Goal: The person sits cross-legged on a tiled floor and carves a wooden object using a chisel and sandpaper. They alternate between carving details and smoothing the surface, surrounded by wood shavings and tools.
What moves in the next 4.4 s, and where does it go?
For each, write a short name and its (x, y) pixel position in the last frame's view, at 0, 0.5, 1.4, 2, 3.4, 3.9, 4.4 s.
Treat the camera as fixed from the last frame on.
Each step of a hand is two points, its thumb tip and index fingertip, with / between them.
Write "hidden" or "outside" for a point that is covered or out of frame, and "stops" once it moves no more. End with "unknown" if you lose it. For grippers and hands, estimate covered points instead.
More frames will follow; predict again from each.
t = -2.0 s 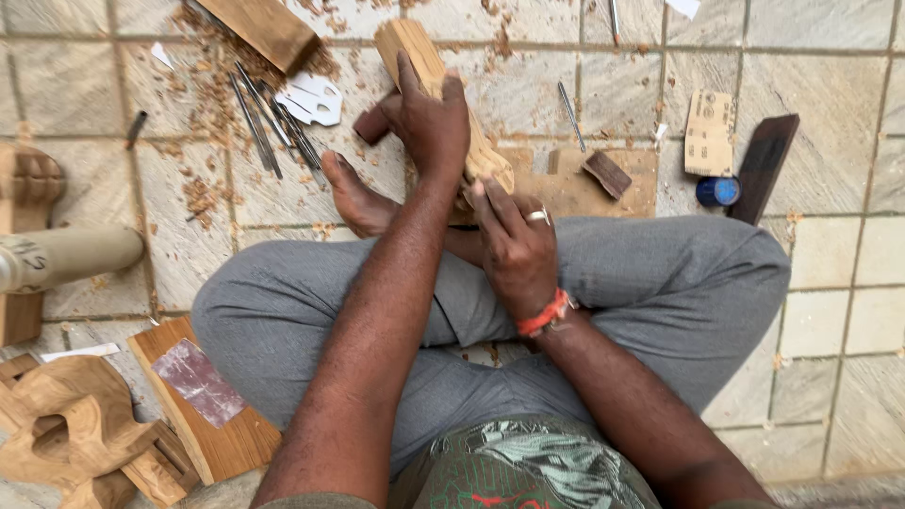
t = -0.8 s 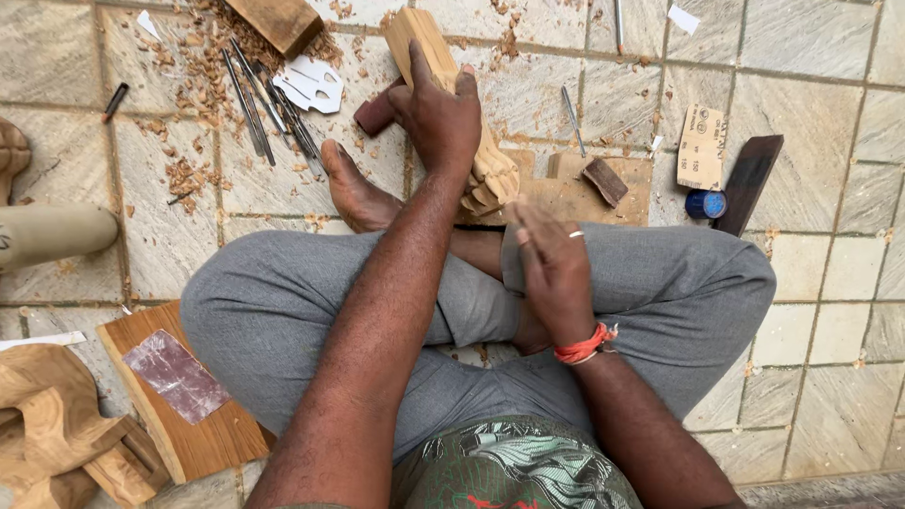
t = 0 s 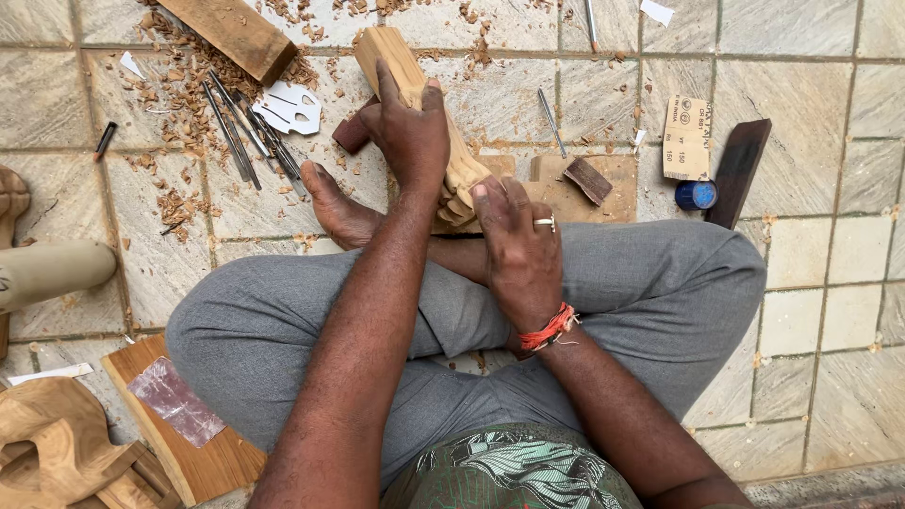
carved wooden lion-paw leg: (427, 127) (416, 119) (420, 125) (424, 121) (410, 106) (415, 114) (411, 118)
small folded piece of sandpaper: hidden hidden (479, 187) (479, 187) (486, 161) (494, 180) (503, 157)
left hand: (433, 83)/(367, 57) (426, 80)/(363, 57) (427, 76)/(363, 49) (422, 70)/(366, 48) (408, 74)/(354, 53) (412, 72)/(358, 49) (428, 120)/(339, 78)
right hand: (503, 221)/(479, 180) (501, 231)/(476, 180) (492, 220)/(463, 176) (479, 218)/(463, 178) (493, 218)/(479, 172) (497, 210)/(482, 162) (517, 168)/(501, 151)

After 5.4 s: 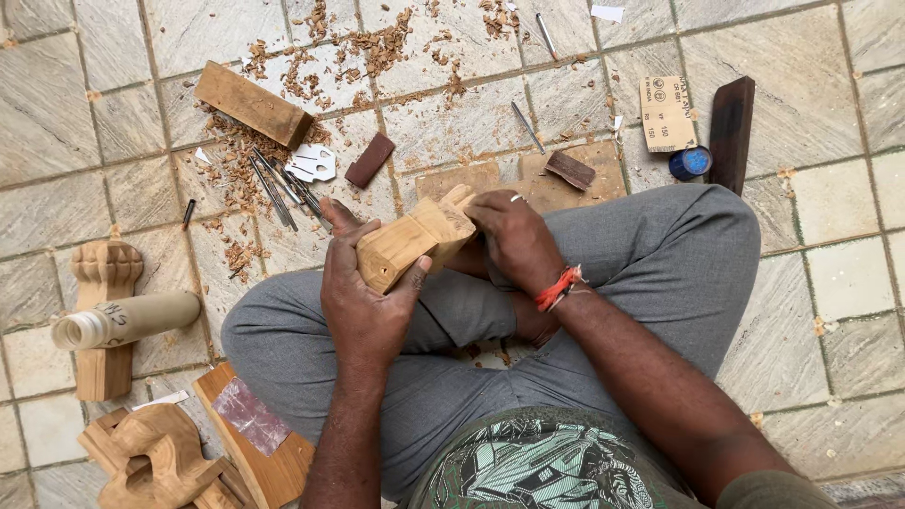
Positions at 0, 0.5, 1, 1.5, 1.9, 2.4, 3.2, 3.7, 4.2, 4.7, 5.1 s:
carved wooden lion-paw leg: (419, 238) (414, 237) (417, 242) (426, 244) (420, 235) (417, 235) (454, 192) (481, 177) (481, 191) stops
small folded piece of sandpaper: (471, 212) (475, 221) (472, 226) (477, 225) (476, 212) (485, 209) (521, 176) (514, 191) (484, 207) (461, 192) (453, 191)
left hand: (428, 257)/(376, 224) (415, 257)/(365, 232) (419, 278)/(368, 244) (426, 274)/(370, 250) (428, 270)/(370, 249) (417, 262)/(360, 247) (437, 246)/(397, 214) (421, 203)/(425, 172) (442, 196)/(440, 177) (449, 203)/(446, 180) (450, 203)/(446, 182)
right hand: (483, 216)/(466, 202) (485, 218)/(474, 211) (483, 229)/(471, 220) (491, 225)/(476, 211) (499, 224)/(483, 207) (502, 221)/(487, 204) (533, 172)/(532, 161) (517, 190)/(525, 182) (477, 210)/(488, 204) (458, 199)/(467, 196) (453, 202)/(460, 199)

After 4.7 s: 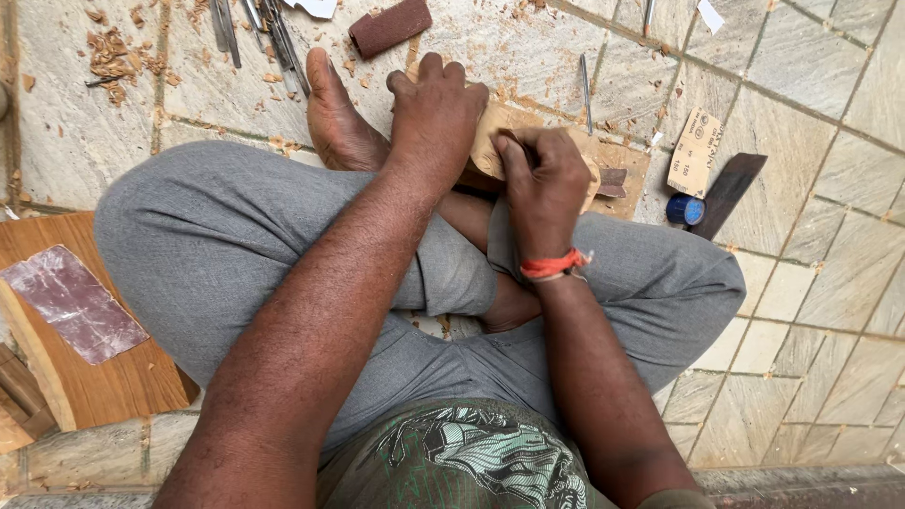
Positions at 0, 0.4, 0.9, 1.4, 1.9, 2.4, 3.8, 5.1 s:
carved wooden lion-paw leg: (495, 139) (494, 130) (490, 130) (491, 133) (506, 139) (492, 122) (513, 141) (508, 139)
small folded piece of sandpaper: (506, 137) (500, 131) (496, 131) (499, 150) (501, 172) (492, 141) (550, 157) (544, 138)
left hand: (452, 133)/(461, 103) (454, 133)/(460, 105) (445, 128)/(453, 92) (446, 113)/(449, 88) (450, 120)/(451, 84) (450, 110)/(455, 94) (443, 126)/(451, 99) (446, 114)/(452, 96)
right hand: (498, 143)/(510, 144) (493, 144)/(504, 146) (496, 142)/(505, 135) (493, 155)/(499, 145) (482, 160)/(500, 159) (480, 164)/(520, 166) (537, 154)/(553, 160) (543, 143)/(555, 146)

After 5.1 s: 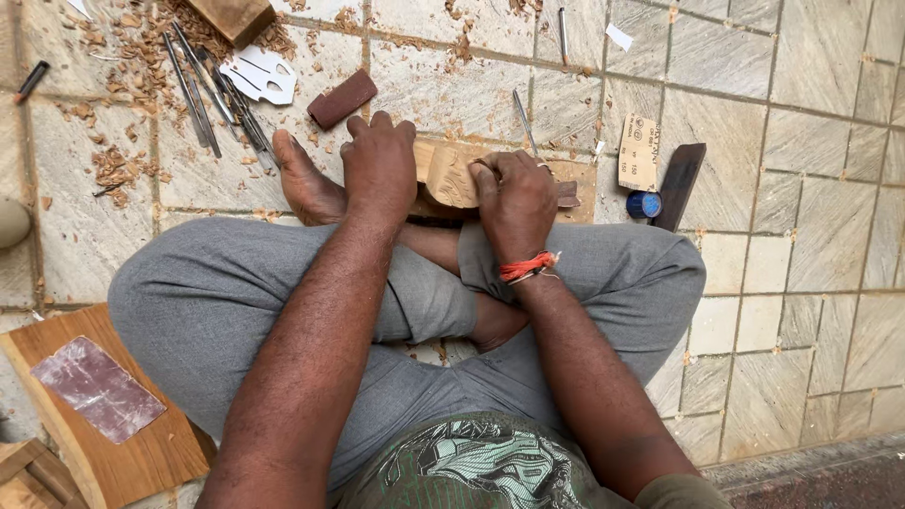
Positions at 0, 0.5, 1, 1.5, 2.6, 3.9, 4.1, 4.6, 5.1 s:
carved wooden lion-paw leg: (455, 173) (462, 179) (472, 194) (459, 159) (465, 128) (463, 111) (462, 100) (462, 105) (457, 112)
small folded piece of sandpaper: (482, 165) (508, 173) (605, 189) (565, 164) (494, 168) (470, 134) (451, 100) (461, 110) (466, 133)
left hand: (397, 159)/(401, 143) (395, 167)/(395, 143) (416, 189)/(446, 153) (428, 179)/(419, 156) (486, 203)/(419, 138) (476, 192)/(420, 128) (475, 197)/(422, 130) (472, 199)/(420, 124) (465, 190)/(414, 128)
right hand: (482, 169)/(493, 170) (502, 172)/(511, 168) (624, 165)/(620, 162) (555, 174)/(560, 158) (503, 174)/(504, 154) (461, 131)/(471, 139) (449, 112)/(461, 118) (454, 115)/(469, 125) (456, 123)/(470, 130)

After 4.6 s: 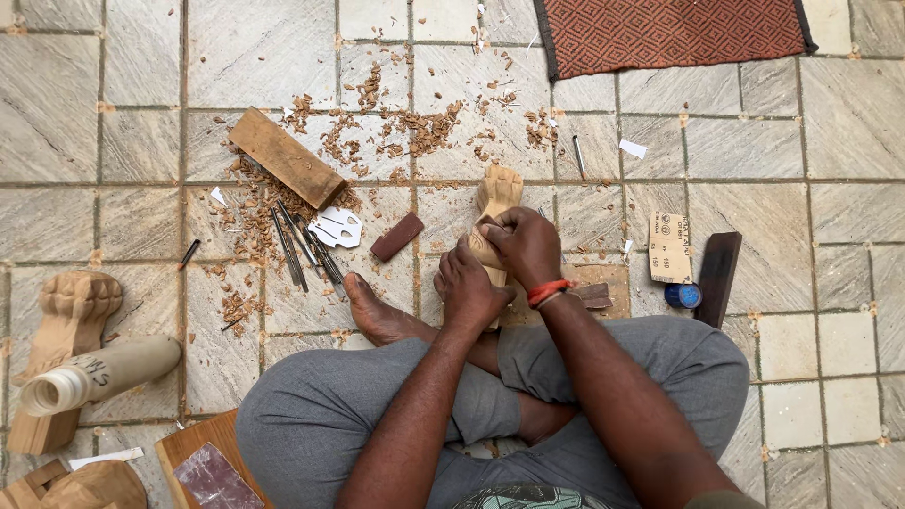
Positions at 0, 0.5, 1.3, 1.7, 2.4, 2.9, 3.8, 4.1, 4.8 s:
carved wooden lion-paw leg: (492, 216) (490, 221) (488, 215) (489, 214) (487, 209) (487, 218) (450, 248) (438, 237) (439, 243)
small folded piece of sandpaper: (488, 223) (494, 242) (490, 241) (478, 235) (473, 236) (518, 241) hidden hidden (467, 227)
left hand: (513, 292)/(460, 237) (508, 285)/(456, 240) (503, 278)/(452, 240) (501, 274)/(453, 240) (496, 273)/(455, 239) (500, 286)/(453, 246) (471, 247)/(426, 190) (458, 242)/(435, 202) (443, 244)/(427, 214)
right hand: (482, 230)/(498, 233) (483, 236)/(497, 239) (482, 241)/(496, 245) (471, 235)/(487, 237) (463, 239)/(481, 229) (517, 245)/(533, 239) (475, 293)/(479, 246) (485, 281)/(472, 219) (468, 261)/(460, 217)

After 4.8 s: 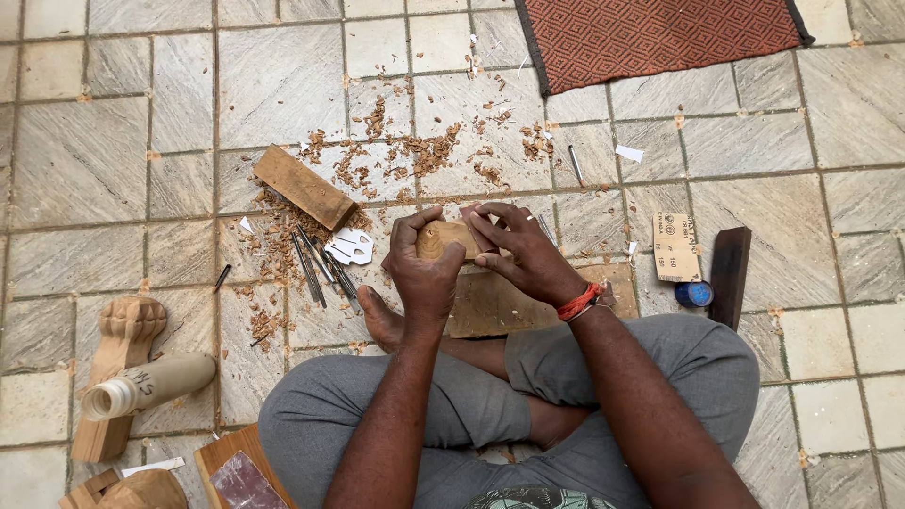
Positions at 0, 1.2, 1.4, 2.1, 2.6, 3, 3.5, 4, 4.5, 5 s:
carved wooden lion-paw leg: (447, 240) (456, 240) (472, 242) (463, 250) (480, 235) (476, 233) (467, 248) (480, 240) (473, 238) (465, 243)
left hand: (451, 242)/(434, 214) (458, 249)/(448, 232) (459, 243)/(451, 225) (460, 238)/(452, 228) (446, 232)/(442, 227) (442, 232)/(439, 229) (443, 235)/(440, 232) (444, 231)/(442, 230) (443, 241)/(440, 236) (448, 238)/(446, 232)
right hand: (479, 259)/(469, 216) (487, 271)/(481, 241) (497, 267)/(482, 236) (499, 269)/(486, 239) (493, 263)/(482, 233) (492, 263)/(480, 232) (485, 261)/(482, 232) (490, 250)/(486, 222) (489, 245)/(486, 225) (491, 257)/(481, 228)

